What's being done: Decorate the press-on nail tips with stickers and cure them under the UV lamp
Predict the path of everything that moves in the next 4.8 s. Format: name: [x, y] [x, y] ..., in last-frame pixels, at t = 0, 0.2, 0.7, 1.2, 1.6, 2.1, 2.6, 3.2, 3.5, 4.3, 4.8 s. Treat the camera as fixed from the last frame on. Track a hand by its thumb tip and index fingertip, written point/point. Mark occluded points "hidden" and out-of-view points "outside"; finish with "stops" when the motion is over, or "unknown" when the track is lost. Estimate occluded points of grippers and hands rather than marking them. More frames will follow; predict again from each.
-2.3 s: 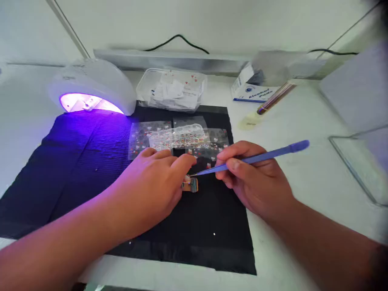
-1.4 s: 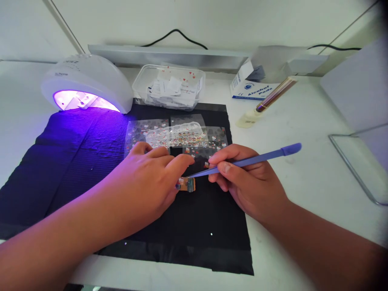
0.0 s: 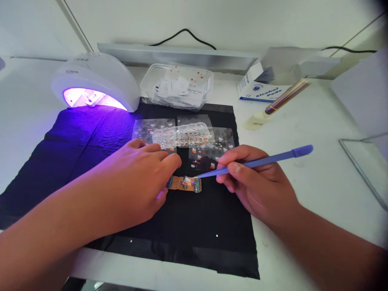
purple tweezers: [255, 163] [256, 164] [255, 164] [261, 164] [262, 162] [262, 161] [262, 161] [263, 160] [263, 160] [264, 159] [272, 153]
small cartoon nail sticker: [187, 182] [188, 182] [188, 181] [197, 185] [200, 185] [201, 186] [201, 185] [201, 184] [201, 184] [202, 185] hidden
left hand: [164, 183]/[168, 179] [161, 188]/[169, 176] [145, 179]/[148, 181] [151, 190]/[160, 172] [161, 195]/[171, 166] [179, 205]/[198, 192] [182, 203]/[195, 192] [185, 201]/[196, 192] [184, 202]/[197, 191] [185, 202]/[201, 190] [189, 196]/[205, 191]
right hand: [222, 162]/[220, 163] [222, 162]/[221, 163] [226, 161]/[223, 163] [232, 163]/[230, 163] [232, 164]/[231, 161] [232, 163]/[230, 160] [231, 163]/[230, 161] [232, 162]/[229, 160] [232, 160]/[230, 160] [235, 158]/[234, 159] [248, 146]/[247, 148]

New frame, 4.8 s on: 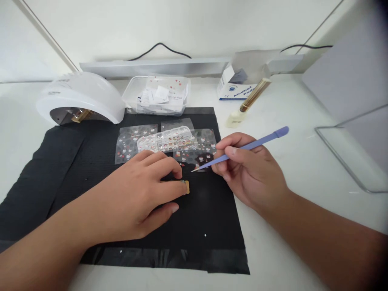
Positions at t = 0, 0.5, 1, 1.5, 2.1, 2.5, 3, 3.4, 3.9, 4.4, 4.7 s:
purple tweezers: [240, 150] [241, 150] [242, 149] [243, 149] [241, 148] [240, 148] [246, 149] [317, 207] [287, 187] [275, 161] [267, 157]
left hand: [173, 199]/[188, 192] [181, 191]/[189, 191] [181, 193]/[186, 194] [183, 193]/[184, 194] [185, 191]/[184, 194] [186, 191]/[183, 196] [181, 192]/[178, 197] [178, 193]/[180, 196] [180, 194]/[182, 196] [175, 189]/[180, 196] [174, 188]/[182, 195]
right hand: [220, 146]/[220, 148] [220, 147]/[219, 148] [221, 146]/[221, 147] [222, 147]/[220, 147] [223, 146]/[221, 146] [223, 144]/[220, 146] [228, 143]/[221, 145] [250, 184]/[247, 190] [241, 172]/[230, 172] [238, 151]/[231, 151] [234, 149]/[228, 148]

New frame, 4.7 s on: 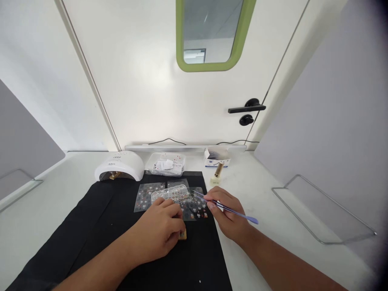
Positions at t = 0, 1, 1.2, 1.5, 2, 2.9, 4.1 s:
purple tweezers: [222, 206] [226, 203] [227, 203] [228, 202] [228, 203] [231, 198] [221, 195]
left hand: [177, 230]/[182, 236] [178, 228]/[183, 233] [177, 229]/[183, 235] [171, 222]/[179, 223] [179, 228]/[184, 235] [160, 201]/[165, 196] [159, 204]/[163, 204]
right hand: [208, 201]/[203, 200] [209, 197]/[205, 198] [210, 197]/[206, 197] [212, 197]/[207, 196] [212, 196]/[207, 196] [215, 192]/[211, 191] [208, 191]/[207, 193]

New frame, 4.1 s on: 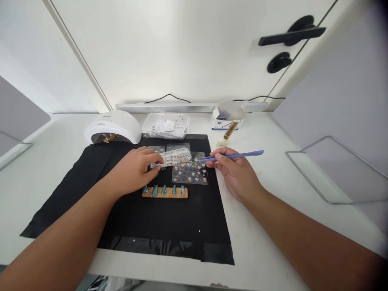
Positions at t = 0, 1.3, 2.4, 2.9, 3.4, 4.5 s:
clear cartoon cat sticker sheet: [190, 169] [190, 164] [191, 168] [189, 172] [182, 177] [170, 152]
left hand: [158, 166]/[162, 166] [171, 173]/[176, 168] [172, 170]/[176, 169] [172, 168]/[173, 171] [169, 171]/[166, 166] [155, 152]/[150, 146]
right hand: [214, 153]/[213, 155] [216, 150]/[215, 154] [217, 149]/[215, 153] [217, 150]/[216, 153] [217, 150]/[215, 154] [224, 146]/[222, 150]

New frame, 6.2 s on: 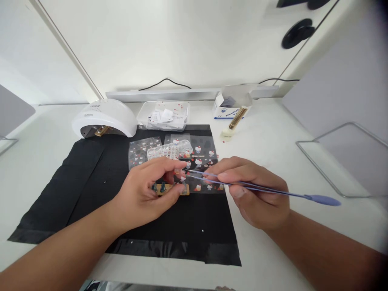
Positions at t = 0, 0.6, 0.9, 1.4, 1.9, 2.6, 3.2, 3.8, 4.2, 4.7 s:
purple tweezers: [255, 187] [255, 189] [255, 192] [257, 193] [258, 195] stops
left hand: [180, 187]/[189, 167] [180, 188]/[188, 167] [179, 184]/[189, 169] [181, 183]/[189, 170] [178, 187]/[189, 172] [179, 188]/[189, 175] [180, 187]/[189, 175] [180, 190]/[189, 175] [180, 189]/[190, 174] [183, 188]/[189, 171]
right hand: [230, 188]/[221, 177] [230, 193]/[219, 182] [228, 194]/[217, 186] [231, 194]/[216, 188] [233, 197]/[216, 191] [233, 199]/[217, 196] stops

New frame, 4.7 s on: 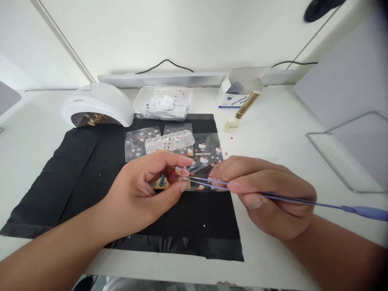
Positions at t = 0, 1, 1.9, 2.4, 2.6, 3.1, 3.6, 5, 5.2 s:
purple tweezers: [279, 197] [279, 199] [275, 200] [272, 197] [271, 197] [270, 197] [265, 191] [263, 189] [261, 185]
left hand: [184, 183]/[192, 164] [185, 188]/[192, 168] [183, 187]/[194, 174] [183, 187]/[195, 176] [183, 187]/[193, 176] [185, 187]/[194, 174] stops
right hand: [243, 196]/[228, 197] [248, 201]/[232, 197] [248, 202]/[232, 203] [246, 202]/[232, 203] [244, 202]/[232, 203] [245, 202]/[232, 195] [243, 190]/[225, 185] [244, 194]/[229, 192] [246, 189]/[228, 185]

